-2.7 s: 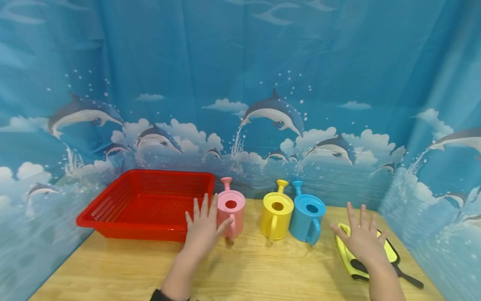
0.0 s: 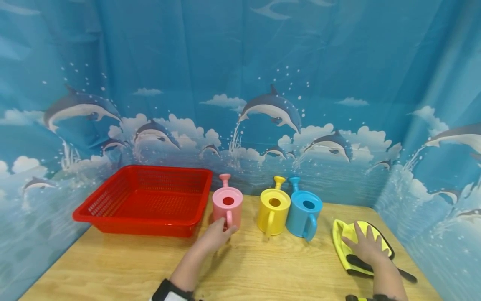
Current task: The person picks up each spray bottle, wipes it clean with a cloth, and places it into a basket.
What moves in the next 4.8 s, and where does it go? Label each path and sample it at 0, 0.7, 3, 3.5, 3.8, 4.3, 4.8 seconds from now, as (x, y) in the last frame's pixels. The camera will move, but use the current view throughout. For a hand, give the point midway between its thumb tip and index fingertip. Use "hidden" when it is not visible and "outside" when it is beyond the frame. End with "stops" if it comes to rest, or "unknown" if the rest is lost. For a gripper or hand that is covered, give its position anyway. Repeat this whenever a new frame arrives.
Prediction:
yellow cloth with black trim: (362, 247) (362, 247) (355, 250) stops
left hand: (231, 225) (229, 228) (221, 206) (219, 204) stops
right hand: (346, 229) (342, 234) (353, 237) (357, 232) unknown

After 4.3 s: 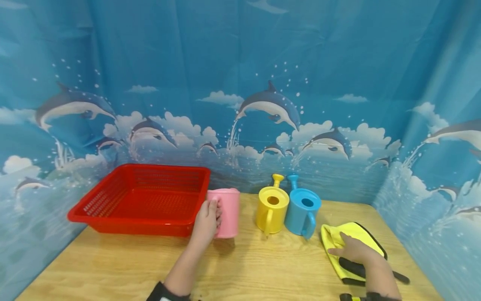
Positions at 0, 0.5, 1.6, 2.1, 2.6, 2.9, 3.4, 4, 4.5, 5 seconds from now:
pink watering can: (227, 213) (227, 212) (225, 212) (227, 210) (232, 209) (238, 207) (245, 207) (257, 216) (253, 220) (252, 219)
yellow cloth with black trim: (352, 249) (352, 249) (353, 240) (353, 226) (350, 216) (345, 211) (316, 208) (283, 218) (278, 224) (274, 228)
left hand: (216, 203) (216, 202) (211, 201) (210, 200) (215, 198) (220, 197) (223, 200) (235, 208) (239, 210) (239, 209)
right hand: (332, 242) (333, 246) (354, 229) (363, 214) (361, 205) (355, 201) (328, 199) (289, 206) (266, 216) (265, 223)

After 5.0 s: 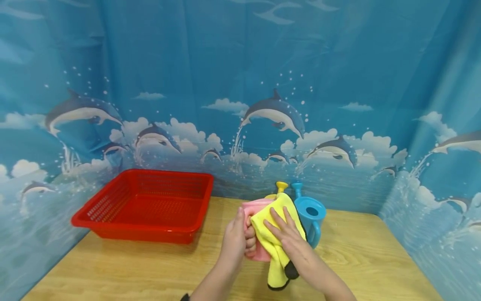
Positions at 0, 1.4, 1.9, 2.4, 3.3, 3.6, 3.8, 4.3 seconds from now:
pink watering can: (256, 227) (250, 216) (250, 210) (248, 212) (249, 209) (249, 208) (251, 208) (253, 212)
yellow cloth with black trim: (279, 237) (271, 229) (269, 244) (269, 231) (269, 235) (271, 244) (270, 241) (273, 219)
left hand: (244, 217) (241, 211) (232, 206) (236, 210) (230, 206) (226, 204) (229, 205) (232, 207)
right hand: (270, 231) (261, 221) (259, 238) (260, 218) (261, 223) (263, 234) (264, 230) (267, 201)

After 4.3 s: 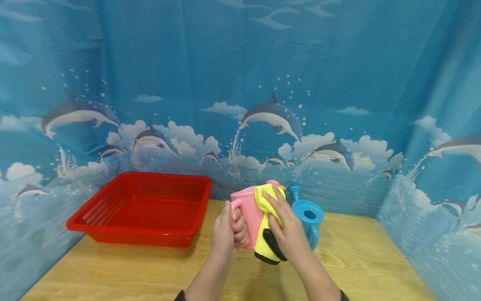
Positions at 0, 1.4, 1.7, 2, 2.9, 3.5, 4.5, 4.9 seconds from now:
pink watering can: (251, 216) (251, 213) (253, 215) (252, 214) (246, 207) (248, 209) (253, 212) (248, 208)
yellow cloth with black trim: (271, 222) (273, 239) (274, 223) (275, 216) (275, 244) (278, 237) (281, 214) (276, 224)
left hand: (230, 211) (221, 210) (224, 211) (225, 211) (212, 205) (211, 207) (217, 213) (212, 211)
right hand: (265, 205) (270, 221) (271, 202) (272, 194) (271, 221) (274, 213) (275, 186) (271, 197)

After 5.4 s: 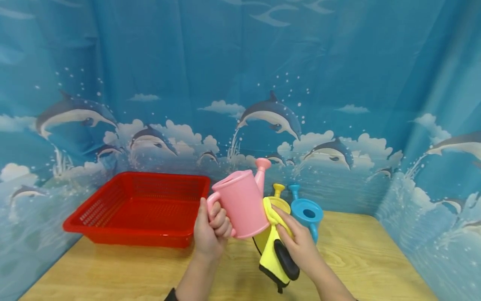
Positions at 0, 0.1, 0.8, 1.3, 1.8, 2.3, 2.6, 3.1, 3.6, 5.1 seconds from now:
pink watering can: (243, 203) (246, 205) (256, 211) (252, 209) (249, 206) (249, 206) (246, 204) (249, 208) (249, 209) (249, 212)
yellow cloth with black trim: (276, 243) (279, 241) (282, 210) (282, 221) (281, 236) (281, 237) (288, 230) (298, 223) (308, 218) (318, 217)
left hand: (206, 208) (208, 209) (219, 213) (218, 211) (214, 211) (218, 209) (224, 209) (230, 212) (240, 219) (248, 233)
right hand: (272, 214) (275, 212) (277, 183) (272, 192) (272, 205) (275, 207) (286, 202) (304, 195) (319, 192) (330, 190)

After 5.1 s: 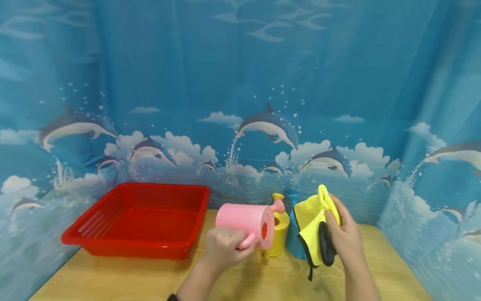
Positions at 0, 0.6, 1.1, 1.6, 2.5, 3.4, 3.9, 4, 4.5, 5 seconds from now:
pink watering can: (246, 223) (246, 226) (248, 231) (246, 231) (235, 224) (252, 260) (231, 226) (230, 223) (231, 223) (230, 232)
yellow cloth with black trim: (316, 227) (317, 226) (305, 227) (279, 239) (275, 242) (255, 238) (264, 239) (268, 240) (272, 243) (262, 242)
left hand: (245, 244) (243, 250) (247, 254) (251, 258) (245, 249) (252, 258) (247, 251) (245, 249) (245, 250) (249, 257)
right hand: (328, 200) (326, 200) (314, 204) (275, 223) (264, 236) (224, 227) (240, 234) (245, 237) (252, 237) (229, 226)

